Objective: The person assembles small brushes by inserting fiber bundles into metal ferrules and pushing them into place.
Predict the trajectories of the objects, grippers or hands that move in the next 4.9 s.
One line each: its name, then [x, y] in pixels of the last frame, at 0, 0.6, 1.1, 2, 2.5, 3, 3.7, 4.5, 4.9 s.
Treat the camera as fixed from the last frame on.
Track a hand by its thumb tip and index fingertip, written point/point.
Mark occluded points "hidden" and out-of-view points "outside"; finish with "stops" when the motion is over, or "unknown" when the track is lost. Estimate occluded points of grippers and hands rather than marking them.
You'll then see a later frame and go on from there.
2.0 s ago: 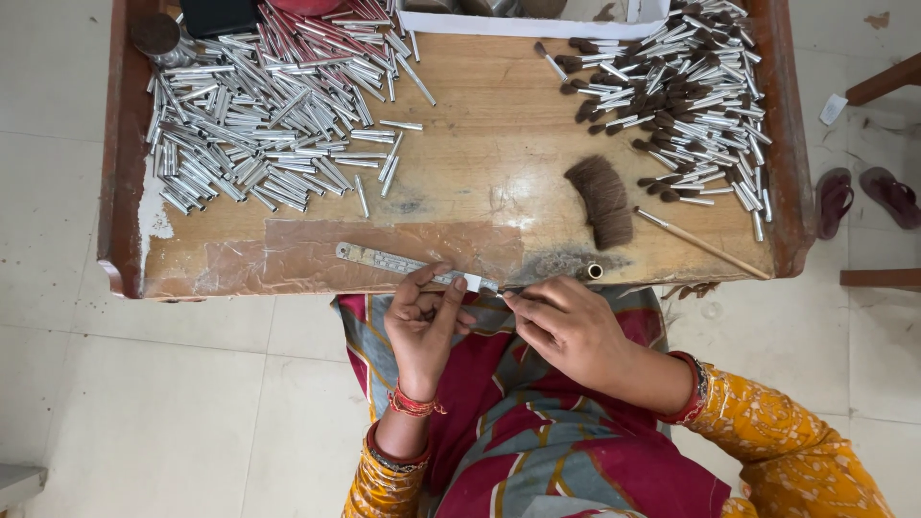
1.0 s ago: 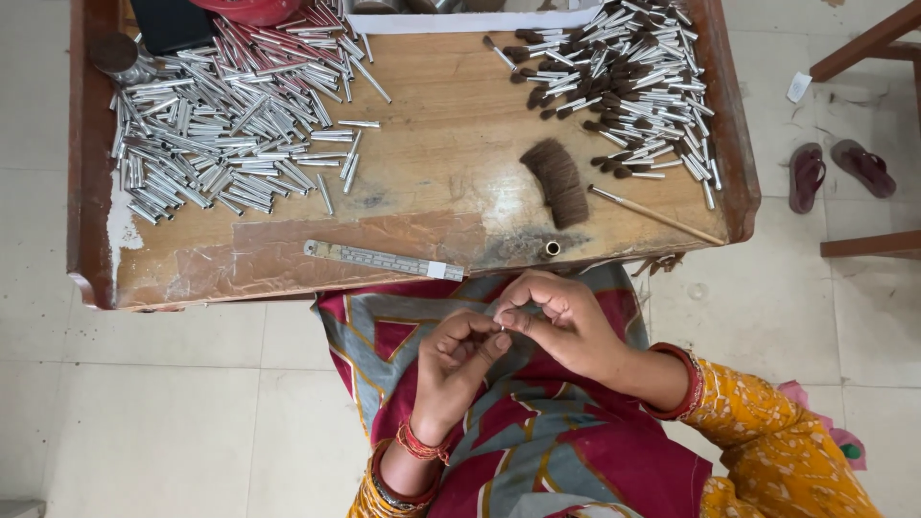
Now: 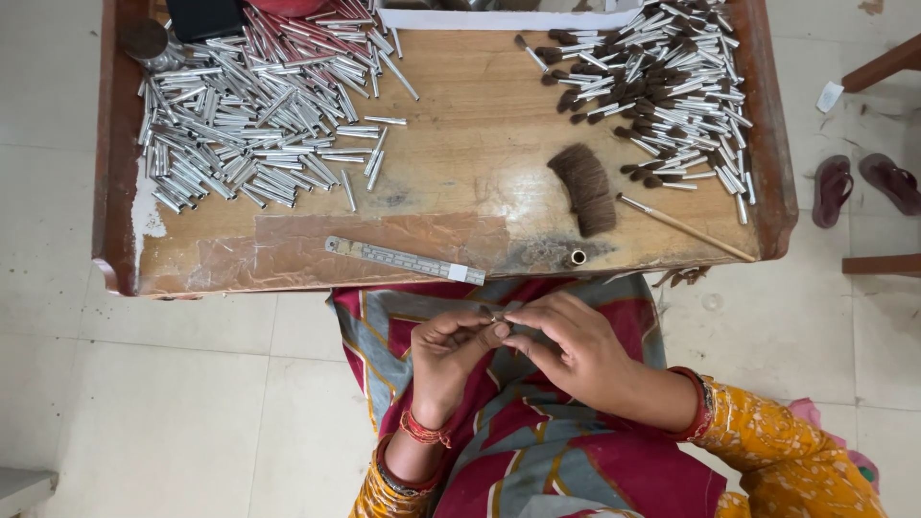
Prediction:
small brush head with silver ferrule: [498, 318] [488, 286] [486, 289] hidden hidden hidden hidden hidden hidden
small tuft of brown fibers: hidden hidden hidden hidden hidden [612, 253] [597, 257] [594, 301] [583, 306]
left hand: [496, 333]/[491, 322] [442, 278]/[430, 257] [444, 285]/[431, 264] [602, 220]/[609, 180] [602, 239]/[612, 143] [598, 245]/[604, 148] [572, 217]/[562, 159] [580, 304]/[587, 300] [577, 311]/[578, 312]
right hand: [515, 345]/[512, 315] [511, 308]/[499, 286] [508, 321]/[496, 292] [643, 262]/[618, 239] [622, 268]/[621, 250] [622, 269]/[614, 254] [620, 276]/[608, 252] [617, 319]/[609, 292] [601, 320]/[599, 299]

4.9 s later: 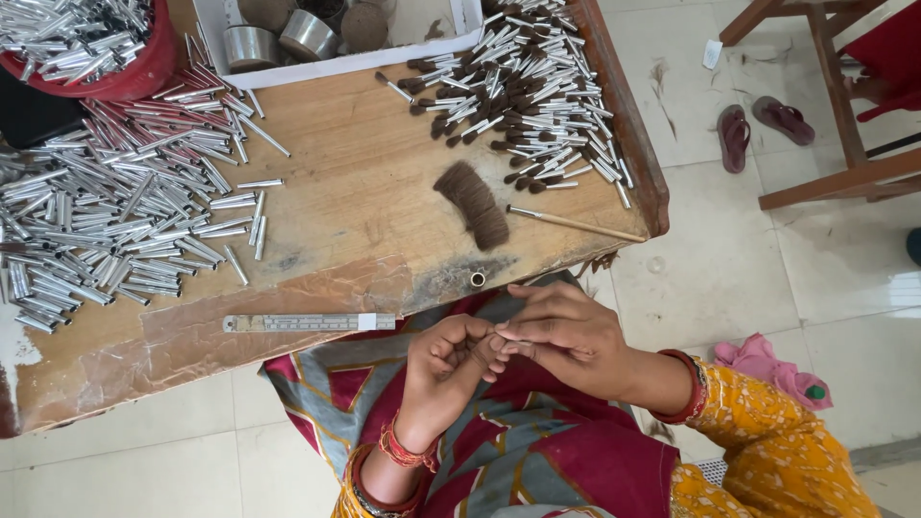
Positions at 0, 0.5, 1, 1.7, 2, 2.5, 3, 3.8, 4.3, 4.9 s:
small brass cup mold: [478, 278] [477, 289] [487, 293] [485, 308] [488, 308] [484, 293] [485, 294] [482, 286] [481, 282] [476, 279]
small tuft of brown fibers: [498, 335] [494, 292] [489, 293] [486, 305] [489, 305] [483, 290] [485, 292] [482, 284] [481, 281] [479, 276]
left hand: [496, 339]/[499, 339] [476, 305]/[465, 282] [481, 304]/[479, 285] [480, 320]/[453, 273] [482, 322]/[450, 274] [329, 266]/[314, 256] [276, 254]/[267, 253] [479, 313]/[458, 292] [483, 292]/[470, 278] [472, 292]/[466, 277]
right hand: [516, 347]/[506, 331] [515, 299]/[507, 288] [508, 299]/[498, 282] [500, 333]/[480, 294] [500, 333]/[489, 278] [490, 307]/[480, 283] [489, 303]/[477, 280] [494, 300]/[482, 275] [498, 296]/[487, 272] [483, 288]/[473, 268]

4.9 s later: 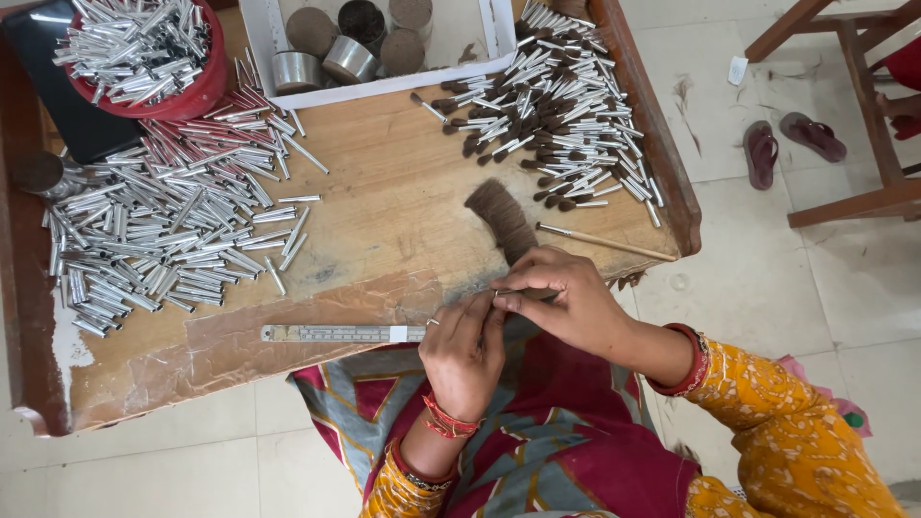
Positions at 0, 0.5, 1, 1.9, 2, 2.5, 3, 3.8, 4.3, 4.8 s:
small tuft of brown fibers: [501, 292] [511, 318] [516, 343] [505, 357] [507, 359] [526, 346] [519, 346] [531, 350] [533, 351] [537, 345]
silver metal ferrule: [292, 252] [292, 252] [292, 252] [292, 252] [292, 252] [286, 255] [311, 263] hidden hidden hidden
left hand: [495, 307]/[488, 293] [498, 342]/[509, 331] [505, 354]/[515, 350] [506, 358]/[507, 355] [504, 364]/[509, 359] [286, 271]/[283, 270] [301, 274]/[296, 271] outside [349, 379]/[353, 370] outside
right hand: [505, 303]/[496, 285] [526, 321]/[515, 314] [532, 350]/[521, 342] [529, 370]/[512, 350] [529, 371]/[512, 358] [539, 348]/[524, 336] [531, 348]/[518, 335] [546, 348]/[528, 334] [549, 350]/[532, 338] [556, 349]/[540, 342]

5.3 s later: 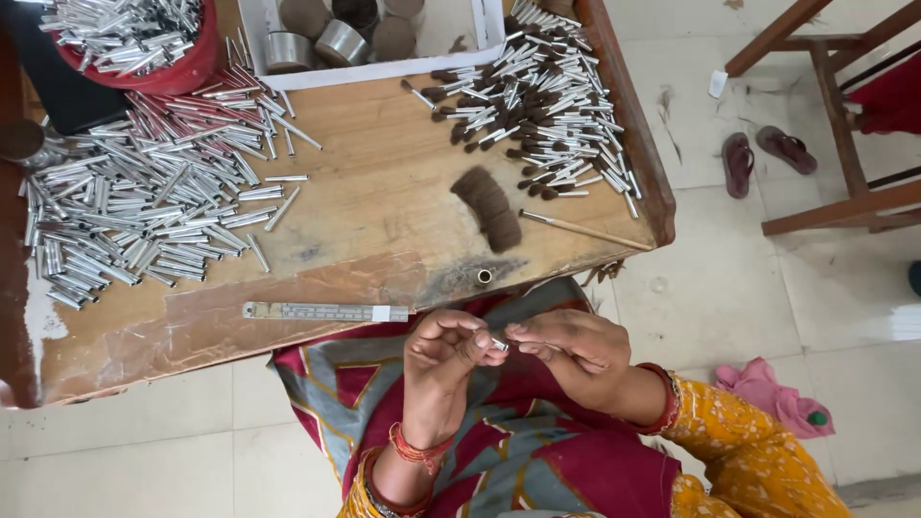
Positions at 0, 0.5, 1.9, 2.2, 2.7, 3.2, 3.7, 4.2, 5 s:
small tuft of brown fibers: [512, 340] [510, 344] [505, 338] [517, 340] [511, 341] [506, 333] [507, 326] [466, 308] [467, 297]
silver metal ferrule: [495, 342] [503, 343] [493, 337] [495, 335] [501, 339] [494, 335] [488, 327] [448, 301] [465, 298]
thin wooden-handled push stick: [586, 230] [586, 230] [586, 230] [586, 230] [586, 230] [586, 230] [586, 230] [553, 323] [593, 261]
left hand: [481, 336]/[480, 327] [487, 335]/[488, 329] [484, 337]/[480, 330] [486, 339]/[477, 327] [491, 341]/[486, 334] [484, 338]/[480, 332] [489, 336]/[483, 318] [451, 308]/[448, 295] [474, 318]/[465, 304]
right hand: [532, 343]/[523, 329] [529, 349]/[520, 334] [523, 357]/[506, 317] [521, 360]/[512, 312] [525, 355]/[511, 329] [512, 371]/[509, 320] [537, 302]/[538, 278] [547, 325]/[521, 308] [576, 262]/[565, 244]

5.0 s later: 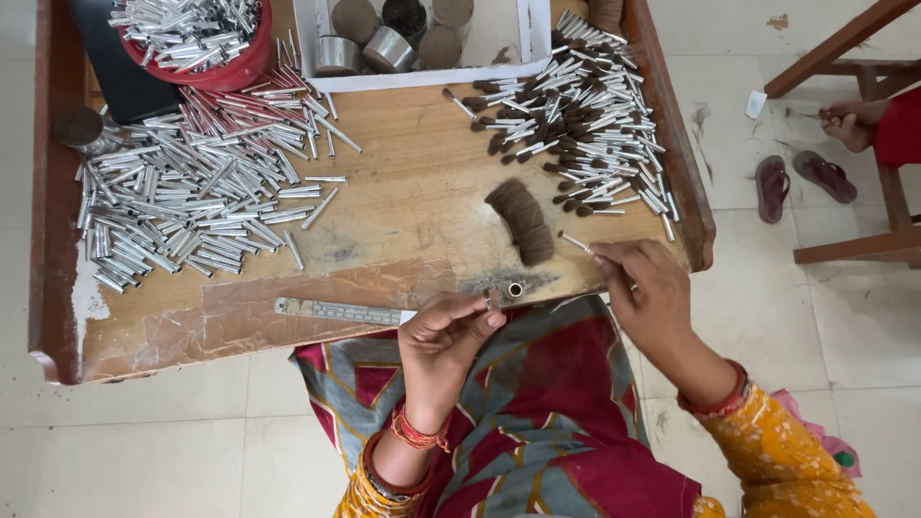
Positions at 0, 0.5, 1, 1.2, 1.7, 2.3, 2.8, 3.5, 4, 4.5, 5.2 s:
small tuft of brown fibers: [489, 299] [519, 321] [525, 328] [527, 331] [507, 334] [435, 317] [432, 313] hidden hidden hidden hidden
silver metal ferrule: [488, 301] [518, 325] [523, 334] [524, 337] [507, 340] [450, 318] [446, 315] hidden hidden hidden hidden
thin wooden-handled push stick: [619, 269] [623, 249] stops
left hand: [495, 321]/[487, 306] [520, 341]/[514, 325] [529, 346]/[524, 331] [531, 346]/[525, 330] [516, 372]/[506, 365] [402, 326]/[389, 306] [402, 324]/[392, 304] [532, 231]/[524, 182] [550, 241]/[550, 192] [546, 265]/[546, 180] [543, 239]/[529, 168]
right hand: [601, 269]/[591, 251] [531, 325]/[525, 308] [532, 322]/[533, 318] [534, 323]/[535, 319] [515, 351]/[515, 340] [474, 332]/[450, 315] [468, 330]/[444, 314] [619, 243]/[601, 220] [596, 287]/[566, 268] [570, 286]/[564, 274] [566, 288]/[560, 278]

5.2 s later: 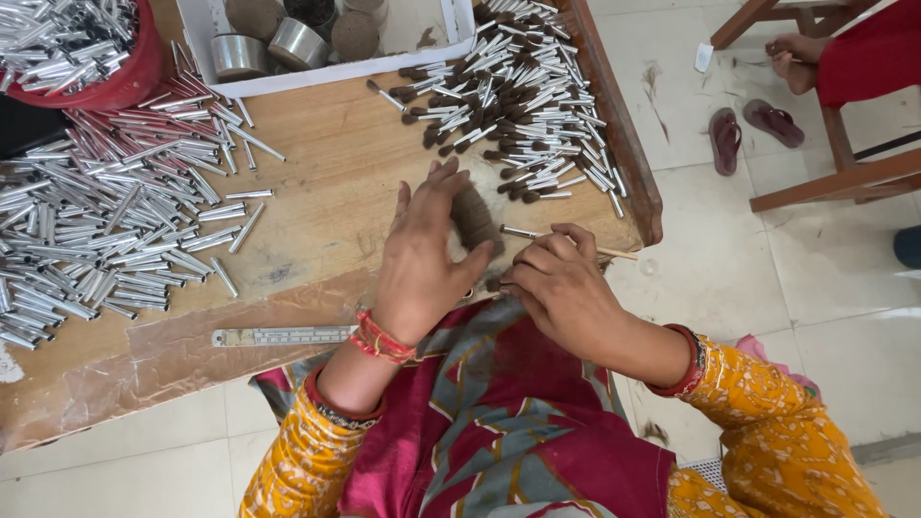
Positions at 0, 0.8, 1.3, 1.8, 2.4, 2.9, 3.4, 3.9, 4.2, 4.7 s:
small brass cup mold: [468, 294] [468, 294] [468, 294] [462, 299] [471, 301] [473, 314] [474, 299] stops
small tuft of brown fibers: [495, 285] [488, 335] [483, 345] [479, 299] [474, 301] [474, 311] [472, 297] stops
left hand: [484, 247]/[459, 174] [485, 349]/[482, 330] [484, 352]/[488, 353] [462, 313]/[448, 286] [462, 314]/[464, 296] [467, 326]/[440, 291] [444, 317]/[423, 276] [236, 250]/[222, 251] [250, 255]/[235, 253] [260, 271]/[264, 253]
right hand: [516, 293]/[508, 283] [520, 350]/[501, 327] [502, 363]/[490, 343] [501, 304]/[493, 295] [492, 312]/[478, 290] [485, 336]/[465, 298] [484, 316]/[476, 293] [483, 315]/[469, 292] [486, 308]/[473, 289] [479, 311]/[469, 287]

